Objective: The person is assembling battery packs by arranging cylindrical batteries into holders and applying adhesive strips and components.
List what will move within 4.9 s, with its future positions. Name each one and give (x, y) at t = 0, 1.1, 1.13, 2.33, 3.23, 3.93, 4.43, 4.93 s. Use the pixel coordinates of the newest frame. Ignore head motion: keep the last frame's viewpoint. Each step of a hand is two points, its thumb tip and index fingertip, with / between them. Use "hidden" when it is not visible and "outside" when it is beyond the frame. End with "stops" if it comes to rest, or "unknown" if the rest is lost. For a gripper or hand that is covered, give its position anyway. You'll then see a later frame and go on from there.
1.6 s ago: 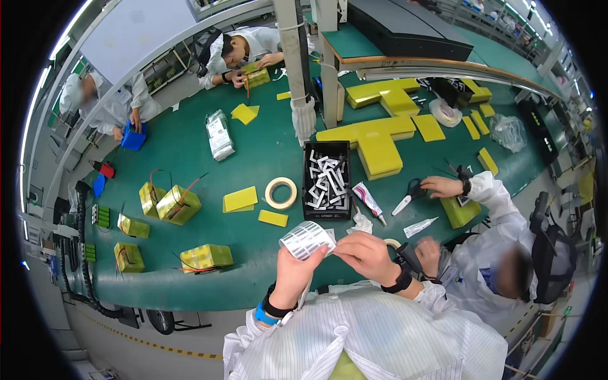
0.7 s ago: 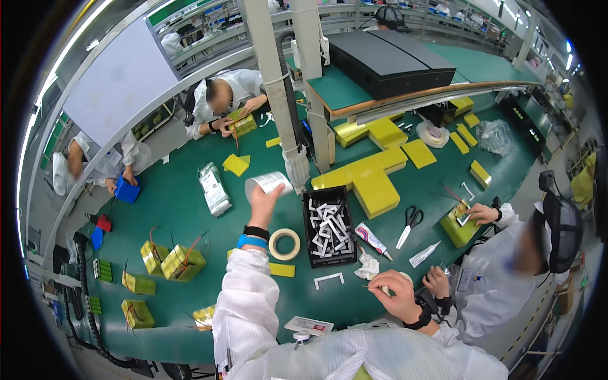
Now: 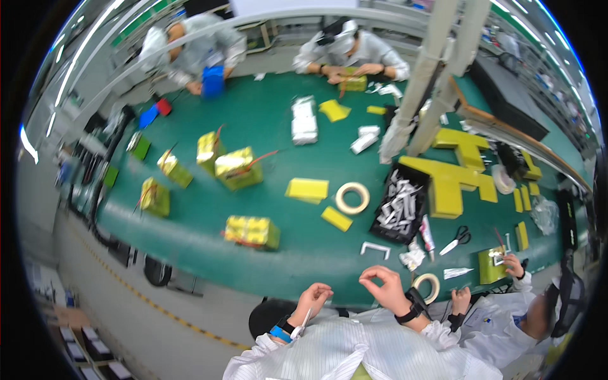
small barcode sticker: (360, 281) (280, 261) (279, 260) (254, 243) (256, 243) hidden hidden hidden
left hand: (329, 293)/(329, 288) (234, 224)/(239, 219) (235, 223)/(240, 218) (251, 242)/(227, 209) (258, 242)/(228, 210) (257, 241)/(226, 210) (258, 241)/(222, 214) (250, 239)/(230, 207)
right hand: (363, 280)/(365, 278) (282, 262)/(284, 256) (282, 263)/(283, 257) (259, 246)/(262, 244) (260, 245)/(263, 246) (274, 243)/(277, 242) (280, 244)/(282, 240) (281, 241)/(287, 232)

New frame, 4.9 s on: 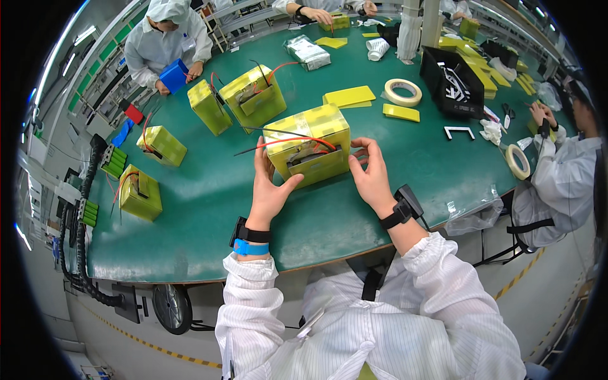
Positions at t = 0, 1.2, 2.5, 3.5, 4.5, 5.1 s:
small barcode sticker: hidden hidden (317, 168) (312, 157) (321, 143) (336, 167)
large yellow battery pack with red and black wires: (308, 146) (308, 151) (313, 159) (311, 156) (318, 151) (325, 159)
left hand: (302, 175)/(258, 136) (294, 197)/(283, 166) (295, 191)/(289, 171) (291, 181)/(288, 168) (300, 169)/(297, 171) (309, 188)/(300, 170)
right hand: (351, 158)/(355, 142) (343, 174)/(335, 134) (343, 169)/(338, 155) (341, 156)/(338, 153) (351, 145)/(342, 144) (359, 162)/(350, 145)

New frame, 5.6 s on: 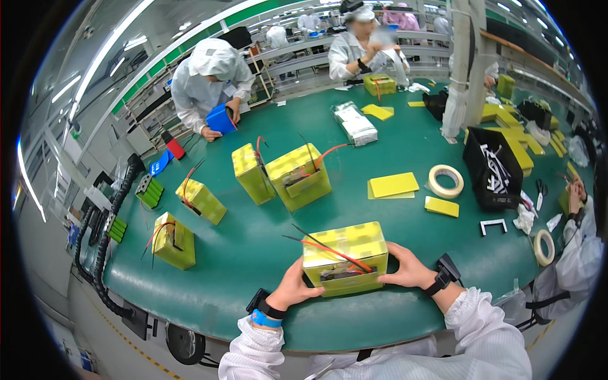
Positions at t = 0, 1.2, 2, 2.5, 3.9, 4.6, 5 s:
large yellow battery pack with red and black wires: (345, 258) (342, 263) (233, 248) (226, 246) stops
large yellow battery pack with red and black wires: (298, 177) (298, 177) (298, 177) (298, 177) (298, 191) (313, 219) (315, 222)
left hand: (323, 289)/(318, 254) (325, 296)/(320, 258) (243, 274)/(221, 259) (308, 246)/(280, 229) (312, 228)/(282, 210) (310, 261)/(285, 233) (311, 268)/(295, 240)
right hand: (377, 279)/(376, 240) (374, 284)/(371, 241) (367, 265)/(360, 246) (332, 204)/(340, 182) (328, 213)/(324, 179) (347, 247)/(343, 209) (347, 250)/(342, 214)

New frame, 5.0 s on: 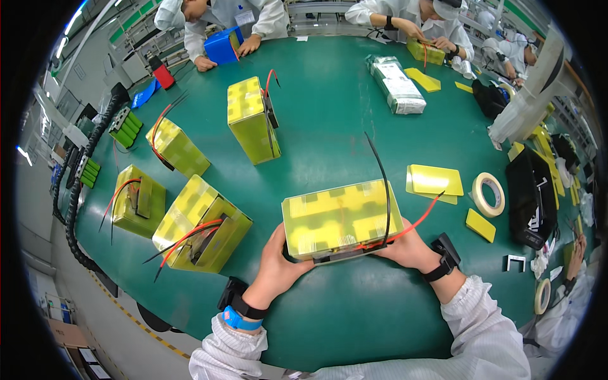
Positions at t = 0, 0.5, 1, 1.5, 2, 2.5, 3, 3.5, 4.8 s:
large yellow battery pack with red and black wires: (342, 220) (347, 237) (351, 245) (347, 223) (319, 182) (307, 117) (313, 111) stops
left hand: (313, 262)/(299, 222) (320, 267)/(305, 230) (322, 266)/(305, 227) (323, 262)/(300, 218) (315, 221)/(281, 197) (310, 150)/(271, 146) (318, 156)/(270, 143) (226, 283)/(192, 273) (213, 198)/(183, 192)
right hand: (366, 253)/(368, 201) (373, 257)/(372, 209) (381, 247)/(375, 206) (370, 251)/(369, 215) (362, 220)/(364, 188) (352, 227)/(349, 204) (345, 228)/(337, 215) (362, 224)/(356, 220) (341, 222)/(336, 226)

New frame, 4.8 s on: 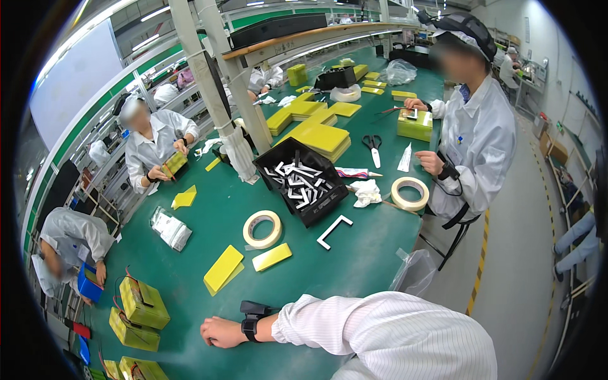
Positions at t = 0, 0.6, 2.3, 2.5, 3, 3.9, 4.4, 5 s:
left hand: outside (161, 378)/outside outside outside outside unknown
right hand: (214, 342)/(214, 346) (213, 341)/(214, 346) (297, 251)/(285, 248) (284, 331)/(283, 330) (263, 352)/(243, 349) (267, 346)/(244, 343) stops

